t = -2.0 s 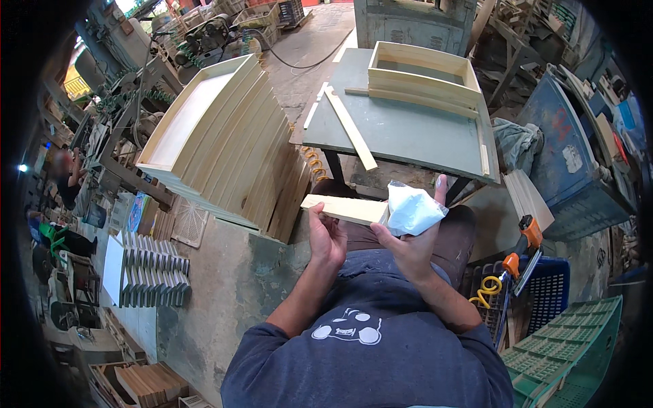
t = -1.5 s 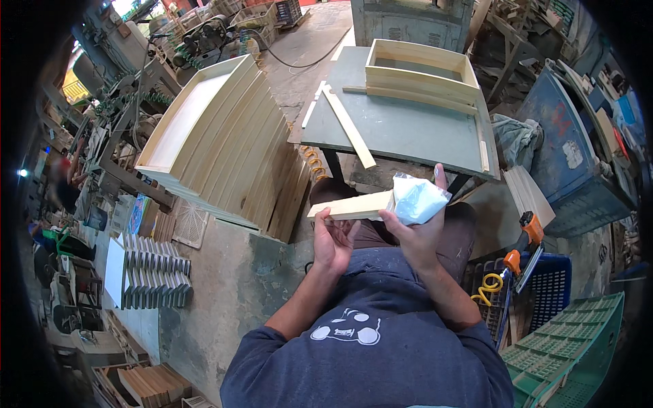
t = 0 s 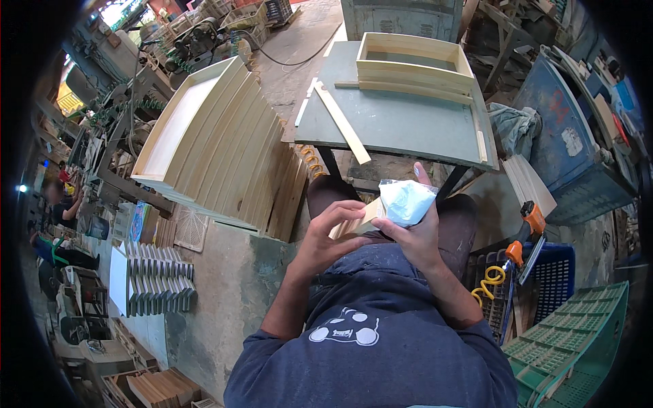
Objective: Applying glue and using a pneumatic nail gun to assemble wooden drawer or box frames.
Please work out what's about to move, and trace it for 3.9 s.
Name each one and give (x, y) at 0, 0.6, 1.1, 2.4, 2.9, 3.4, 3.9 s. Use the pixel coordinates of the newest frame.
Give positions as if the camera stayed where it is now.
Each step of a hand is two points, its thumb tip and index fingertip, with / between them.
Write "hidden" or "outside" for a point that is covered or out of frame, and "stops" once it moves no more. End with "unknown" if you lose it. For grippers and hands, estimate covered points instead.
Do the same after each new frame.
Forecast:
plastic bag of white glue: (406, 202) (410, 215) (404, 215) (379, 246) (389, 229) (377, 239) (375, 252)
short wooden slat: (359, 221) (346, 217) (351, 221) (338, 211) (342, 215) (339, 215) (341, 208)
short wooden slat: (356, 215) (344, 210) (349, 215) (337, 205) (340, 209) (337, 209) (338, 203)
left hand: (365, 237)/(365, 214) (355, 227)/(352, 207) (361, 231)/(359, 213) (349, 221)/(349, 202) (350, 224)/(349, 205) (347, 224)/(345, 204) (343, 220)/(340, 200)
right hand: (374, 223)/(417, 166) (413, 204)/(403, 186) (406, 205)/(399, 192) (369, 256)/(368, 203) (377, 242)/(378, 190) (373, 248)/(373, 194) (366, 263)/(368, 202)

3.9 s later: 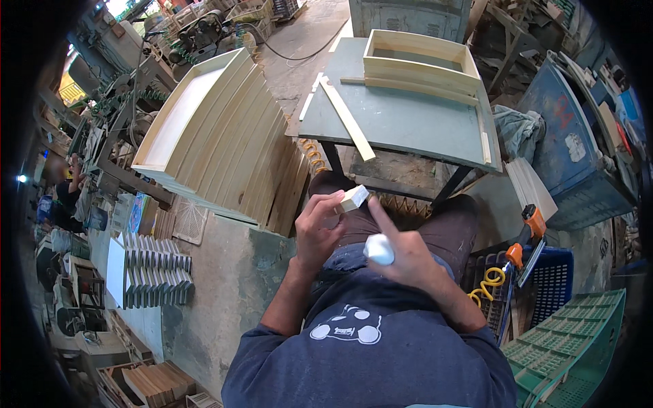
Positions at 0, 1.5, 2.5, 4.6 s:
plastic bag of white glue: (379, 249) (373, 261) (371, 242) (529, 186)
short wooden slat: (343, 199) (351, 202) (338, 196) (356, 201)
right hand: (368, 260)/(373, 199) (365, 274)/(357, 214) (368, 253)/(366, 197) (494, 188)/(498, 170)

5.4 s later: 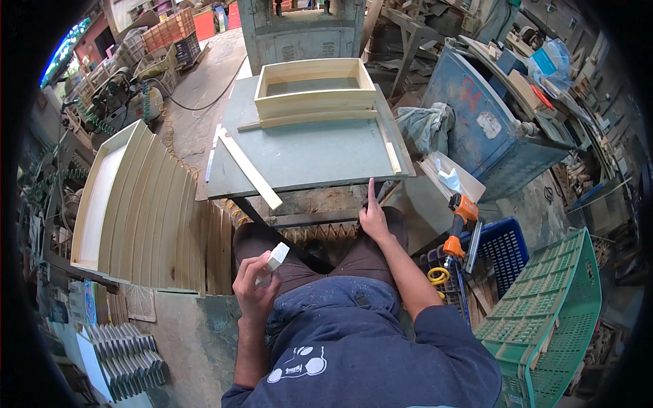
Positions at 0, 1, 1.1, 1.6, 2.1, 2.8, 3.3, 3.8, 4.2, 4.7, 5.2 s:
right hand: (365, 209)/(377, 180) (352, 209)/(359, 177) (351, 215)/(358, 182) (356, 219)/(358, 187) (351, 206)/(364, 174) (353, 205)/(356, 185) (358, 203)/(365, 171) (360, 199)/(380, 167) (354, 209)/(369, 185) (446, 208)/(466, 192) (464, 240)/(493, 219)

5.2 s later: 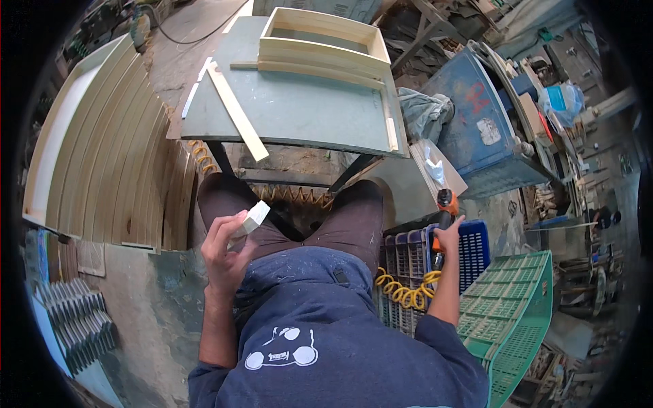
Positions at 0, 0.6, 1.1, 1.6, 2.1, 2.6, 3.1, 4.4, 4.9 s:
orange pneumatic nail gun: (446, 216) (455, 153) (380, 118) (377, 123) (376, 124) (398, 150) (458, 218) (439, 228) (439, 228)
short wooden slat: (251, 223) (249, 219) (240, 225) (237, 225) (238, 229) (229, 230) (255, 216) (239, 222) (243, 216)
short wooden slat: (249, 219) (247, 215) (238, 222) (235, 222) (235, 226) (227, 226) (253, 212) (237, 219) (242, 213)
left hand: (248, 236)/(245, 217) (250, 233)/(242, 214) (242, 237)/(233, 220) (239, 236)/(230, 220) (239, 239)/(229, 224) (232, 241)/(220, 225) (249, 230)/(246, 213) (241, 234)/(234, 216) (244, 229)/(239, 212)
right hand: (435, 229)/(467, 216) (451, 170)/(456, 171) (383, 127)/(388, 127) (377, 129)/(384, 131) (369, 106)/(382, 130) (396, 139)/(394, 144) (451, 220)/(472, 204) (375, 153)/(380, 129) (375, 148)/(377, 133)

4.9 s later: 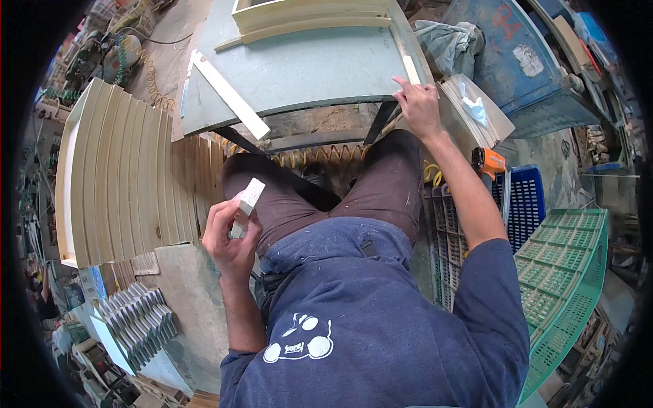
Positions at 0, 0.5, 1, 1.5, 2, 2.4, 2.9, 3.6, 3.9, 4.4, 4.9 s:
short wooden slat: (248, 205) (258, 207) (248, 213) (250, 215) (233, 224) (266, 188) (280, 159) (384, 120) (350, 131) (296, 145) (288, 153)
short wooden slat: (246, 202) (255, 204) (245, 210) (248, 212) (231, 220) (262, 185) (286, 153) (385, 115) (354, 129) (321, 132) (401, 58)
left hand: (252, 217)/(241, 203) (259, 222)/(248, 206) (253, 225)/(241, 209) (255, 224)/(243, 207) (242, 232)/(228, 218) (271, 201)/(260, 188) (279, 157)/(270, 147) (255, 204)/(240, 194) (274, 187)/(282, 175) (298, 152)/(293, 142) (287, 154)/(286, 140)
right hand: (397, 95)/(394, 77) (369, 144)/(376, 118) (412, 122)/(419, 108) (425, 91)/(432, 87) (416, 106)/(421, 105) (320, 190)/(317, 162) (304, 188)/(310, 162) (383, 126)/(392, 112) (353, 144)/(361, 123) (324, 148)/(323, 125) (397, 55)/(404, 50)

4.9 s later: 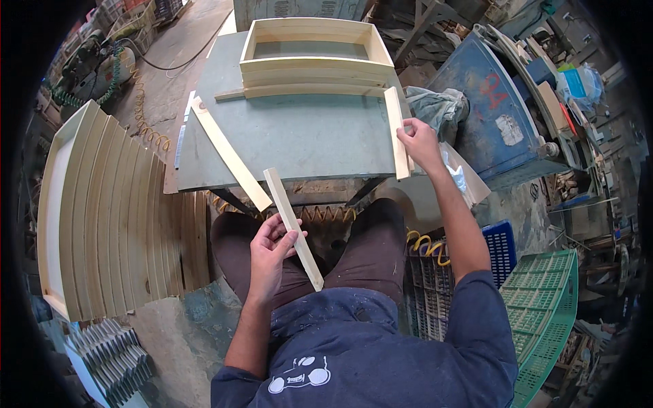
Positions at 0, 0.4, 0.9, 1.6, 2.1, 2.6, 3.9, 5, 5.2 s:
short wooden slat: (293, 228) (283, 218) (275, 219) (272, 220) (276, 221) (280, 222) (291, 219) (285, 218) (284, 218)
short wooden slat: (398, 133) (297, 206) (285, 210) (282, 213) (287, 214) (290, 213) (301, 208) (295, 206) (294, 207)
left hand: (293, 230)/(290, 214) (281, 213)/(291, 202) (280, 221)/(282, 210) (279, 223)/(280, 212) (282, 224)/(283, 213) (287, 220)/(288, 211) (299, 216)/(303, 205) (296, 214)/(300, 207) (294, 212)/(298, 207)
right hand: (395, 131)/(401, 124) (310, 212)/(299, 199) (367, 124)/(371, 115) (372, 114)/(381, 109) (371, 119)/(376, 111) (365, 118)/(369, 110) (343, 108)/(349, 106) (330, 137)/(330, 109) (335, 142)/(326, 121)

